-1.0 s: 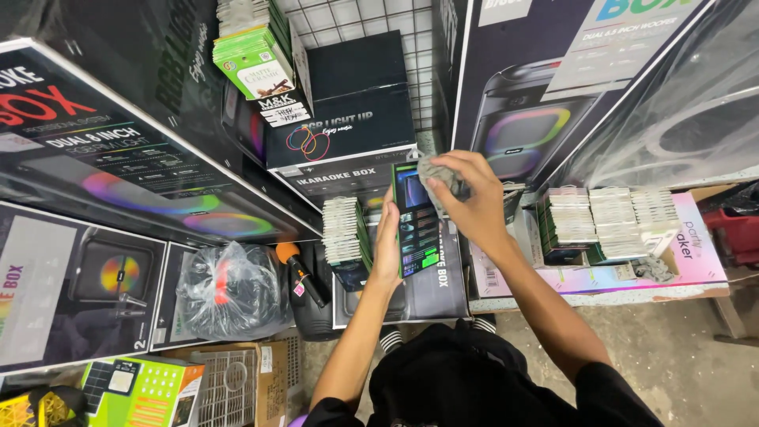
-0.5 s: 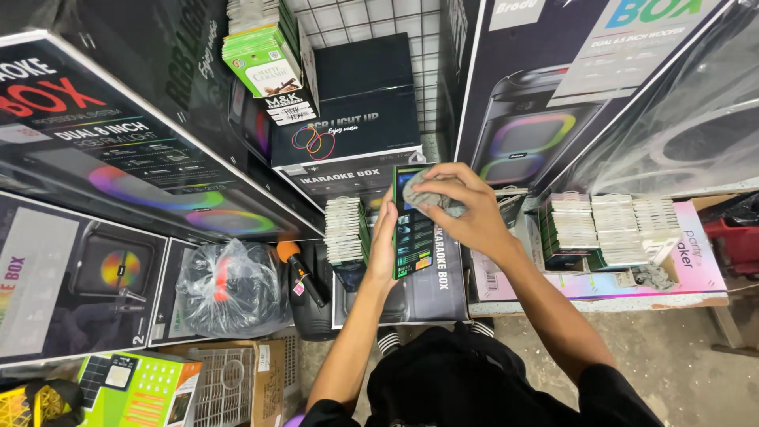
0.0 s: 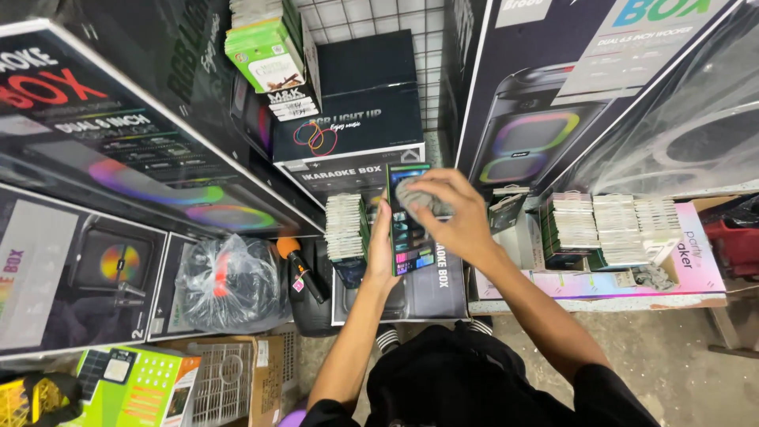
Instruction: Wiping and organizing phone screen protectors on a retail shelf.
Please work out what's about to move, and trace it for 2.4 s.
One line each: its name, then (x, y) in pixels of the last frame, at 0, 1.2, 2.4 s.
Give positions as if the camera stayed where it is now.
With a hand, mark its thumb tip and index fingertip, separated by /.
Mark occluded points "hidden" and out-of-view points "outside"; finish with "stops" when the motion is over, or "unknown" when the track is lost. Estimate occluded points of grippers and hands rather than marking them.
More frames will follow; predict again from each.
green and black screen protector package: (412, 221) (432, 208) (524, 221)
crumpled gray cloth: (420, 197) (462, 222) (554, 201)
left hand: (381, 201)/(402, 184) (452, 213)/(432, 178) (512, 233)/(498, 218)
right hand: (418, 208)/(413, 187) (458, 202)/(449, 188) (549, 208)/(549, 185)

